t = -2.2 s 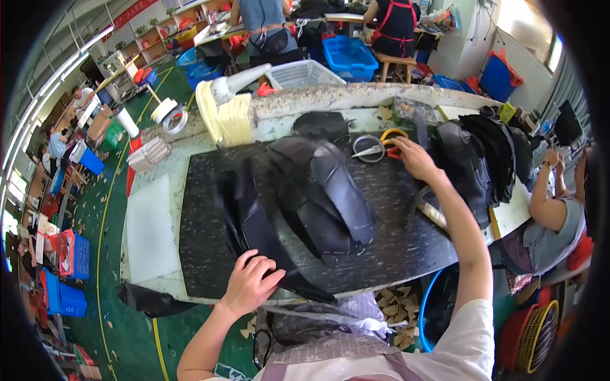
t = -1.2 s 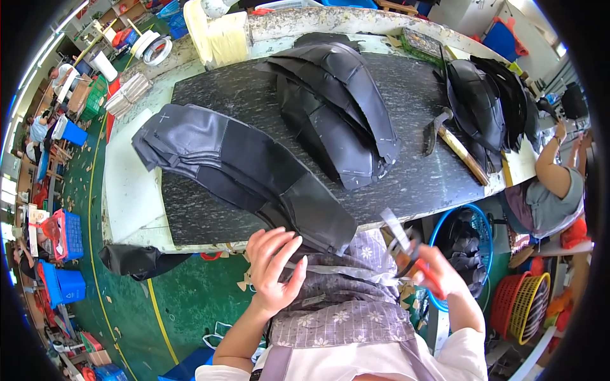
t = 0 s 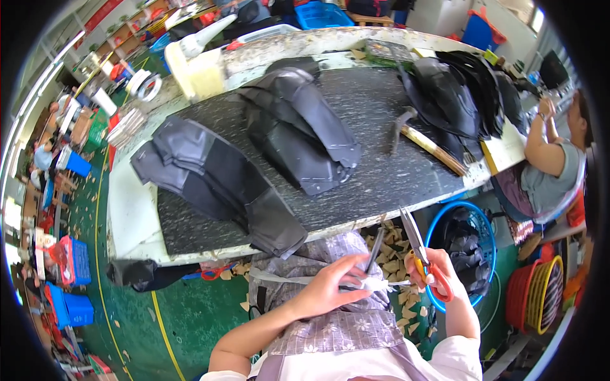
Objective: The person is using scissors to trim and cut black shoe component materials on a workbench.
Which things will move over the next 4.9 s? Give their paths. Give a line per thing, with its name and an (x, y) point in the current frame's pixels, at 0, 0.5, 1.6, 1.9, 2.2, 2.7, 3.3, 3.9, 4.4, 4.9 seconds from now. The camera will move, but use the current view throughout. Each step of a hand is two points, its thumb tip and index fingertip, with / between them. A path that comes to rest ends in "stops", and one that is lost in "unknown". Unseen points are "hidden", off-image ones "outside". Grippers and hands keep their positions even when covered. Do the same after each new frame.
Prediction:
scissors with red and yellow handles: (422, 260) (333, 262) (339, 293) (339, 291) (337, 281) (328, 271) (336, 247) (340, 240) (312, 200) (342, 226)
small stack of long black shoe pieces: (219, 183) (222, 186) (223, 191) (220, 187) (218, 186) (216, 184) (220, 180) (223, 190) (221, 196) (219, 196)
left hand: (368, 287)/(370, 262) (278, 246)/(267, 237) (277, 256)/(273, 247) (274, 256)/(271, 247) (275, 255)/(274, 246) (270, 252)/(273, 243) (265, 245)/(258, 227) (269, 252)/(268, 246) (275, 262)/(281, 252) (285, 233)/(287, 224)
right hand: (425, 281)/(411, 272) (342, 265)/(333, 287) (358, 294)/(331, 317) (363, 282)/(333, 320) (362, 269)/(334, 313) (344, 258)/(339, 300) (356, 239)/(339, 280) (354, 231)/(340, 269) (316, 216)/(328, 204) (338, 251)/(359, 232)

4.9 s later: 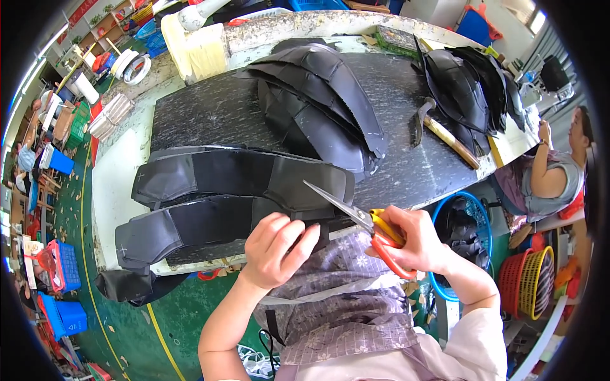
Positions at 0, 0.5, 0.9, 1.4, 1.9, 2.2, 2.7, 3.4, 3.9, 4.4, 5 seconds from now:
scissors with red and yellow handles: (370, 224) (401, 233) (391, 232) (391, 226) (388, 234) (380, 229) (388, 234) (369, 241) (359, 235) (364, 249) (359, 247)
left hand: (310, 236)/(316, 227) (309, 227)/(317, 221) (311, 229)/(311, 226) (313, 222)/(318, 205) (314, 229)/(322, 210) (307, 233)/(316, 215) (303, 233)/(307, 217) (297, 239)/(305, 239) (286, 259)/(275, 247) (291, 271)/(292, 258) (296, 267)/(302, 257)
right hand: (369, 251)/(388, 229) (404, 253)/(418, 222) (399, 250)/(414, 223) (400, 246)/(416, 221) (397, 254)/(416, 234) (388, 249)/(406, 225) (396, 252)/(411, 227) (379, 261)/(389, 235) (369, 258)/(382, 232) (377, 263)/(387, 231) (371, 258)/(383, 228)

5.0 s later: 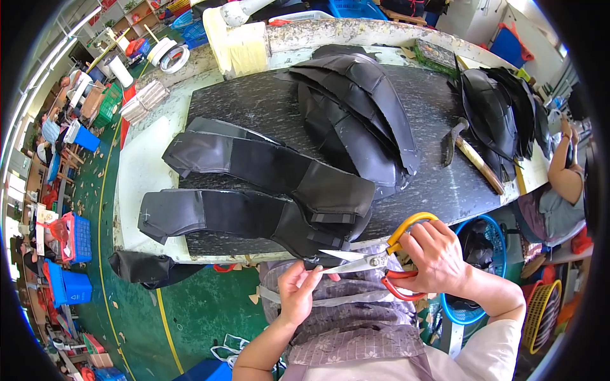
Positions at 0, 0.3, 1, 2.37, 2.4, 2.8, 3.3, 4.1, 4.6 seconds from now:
scissors with red and yellow handles: (381, 260) (378, 264) (401, 267) (377, 151) (378, 151) (345, 175) (365, 188) (396, 209) (395, 213)
small stack of long black shoe pieces: (259, 192) (256, 191) (257, 193) (249, 210) (250, 206) (246, 198) (274, 162) (272, 172) (272, 172)
left hand: (318, 272)/(326, 263) (316, 270)/(324, 262) (183, 257)/(171, 249) (307, 190)/(315, 170) (307, 199)/(317, 180) (321, 221)/(318, 172) (321, 206)/(322, 164) (327, 222)/(321, 204) (328, 216)/(320, 204)
right hand: (391, 272)/(406, 244) (390, 281)/(406, 257) (404, 283)/(417, 257) (338, 195)/(373, 165) (339, 175)/(379, 149) (330, 188)/(356, 167) (336, 195)/(362, 190) (405, 222)/(418, 192) (400, 230)/(415, 196)

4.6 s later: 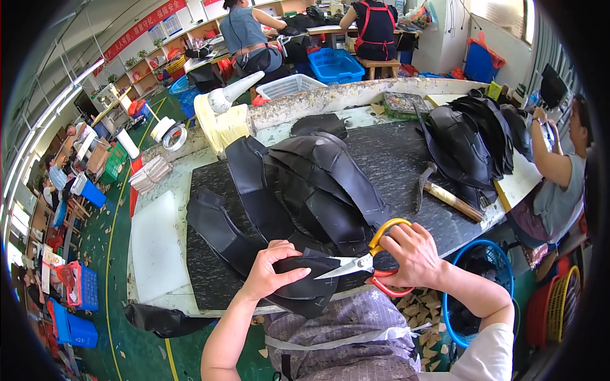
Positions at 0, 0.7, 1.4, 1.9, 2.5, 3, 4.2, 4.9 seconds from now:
scissors with red and yellow handles: (368, 263) (369, 261) (356, 260) (338, 259) (354, 266) (367, 280) (360, 269) (330, 248)
small stack of long black shoe pieces: (262, 240) (257, 238) (257, 241) (254, 238) (253, 242) (257, 243) (251, 243) (246, 234)
left hand: (308, 273)/(301, 264) (310, 273)/(301, 263) (310, 277)/(304, 263) (300, 277)/(291, 269) (313, 286)/(310, 269) (302, 285)/(299, 265) (303, 281)/(299, 265) (309, 260)/(300, 258)
right hand: (376, 277)/(384, 246) (375, 276)/(389, 252) (361, 272)/(376, 244) (322, 300)/(336, 282) (356, 285)/(370, 255) (375, 293)/(389, 270) (364, 284)/(379, 263) (328, 268)/(342, 255)

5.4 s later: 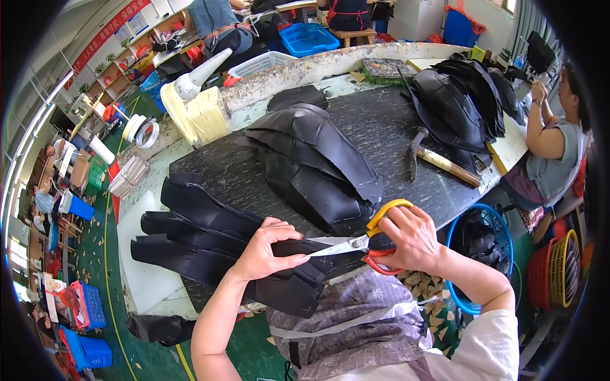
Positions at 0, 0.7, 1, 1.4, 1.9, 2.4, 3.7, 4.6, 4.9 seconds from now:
scissors with red and yellow handles: (362, 244) (350, 242) (379, 227) (388, 215) (325, 130) (308, 157) (308, 165) (339, 202) (334, 212)
small stack of long black shoe pieces: (227, 250) (227, 247) (228, 249) (198, 235) (164, 191) stops
large stack of curved black shoe pieces: (316, 165) (316, 165) (316, 165) (316, 165) (313, 170) (288, 192) (343, 164) (313, 174) (313, 174)
left hand: (304, 262)/(300, 242) (306, 257)/(299, 237) (308, 259)/(303, 242) (230, 223)/(222, 226) (242, 190)/(236, 171) (271, 194)/(243, 173) (282, 224)/(274, 209) (270, 238)/(273, 231) (270, 249)/(276, 246)
right hand: (370, 256)/(383, 228) (354, 258)/(370, 231) (373, 248)/(395, 234) (377, 234)/(400, 220) (318, 149)/(339, 138) (292, 194)/(315, 174) (316, 195)/(326, 162) (347, 218)/(354, 183) (346, 226)/(351, 190)

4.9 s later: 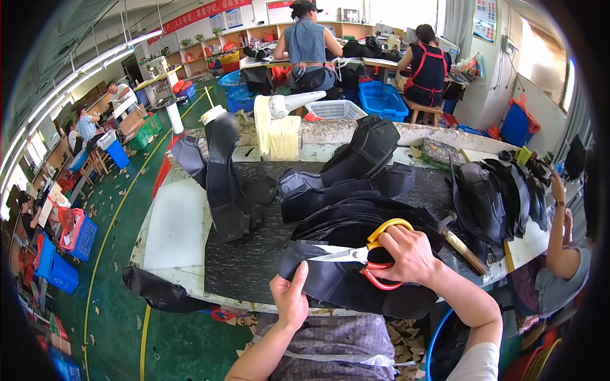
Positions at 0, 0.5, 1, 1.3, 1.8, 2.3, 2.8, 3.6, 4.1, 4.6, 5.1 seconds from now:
scissors with red and yellow handles: (362, 254) (356, 256) (338, 257) (351, 256) (355, 226) (340, 230) (368, 247) (360, 235) (367, 216) (373, 244) (365, 238)
bunch of black shoe pieces with tabs: (348, 282) (349, 288) (347, 288) (347, 289) (349, 289) (353, 300) (347, 302) (357, 306) (359, 304) (352, 295) (357, 306)
left hand: (301, 263)/(307, 263) (304, 273)/(308, 271) (301, 271)/(305, 273) (305, 275)/(300, 261) (303, 279)/(300, 268) (322, 272)/(321, 262) (299, 272)/(299, 264) (310, 271)/(308, 260) (326, 264)/(318, 249) (310, 264)/(309, 254) (318, 268)/(318, 262)
right hand: (367, 269)/(381, 242) (364, 268)/(376, 242) (347, 269)/(359, 240) (363, 263)/(373, 238) (349, 255)/(365, 225) (339, 262)/(349, 239) (371, 265)/(389, 240) (357, 259)/(375, 235) (352, 249)/(363, 233) (373, 262)/(393, 238) (370, 258)/(385, 229)

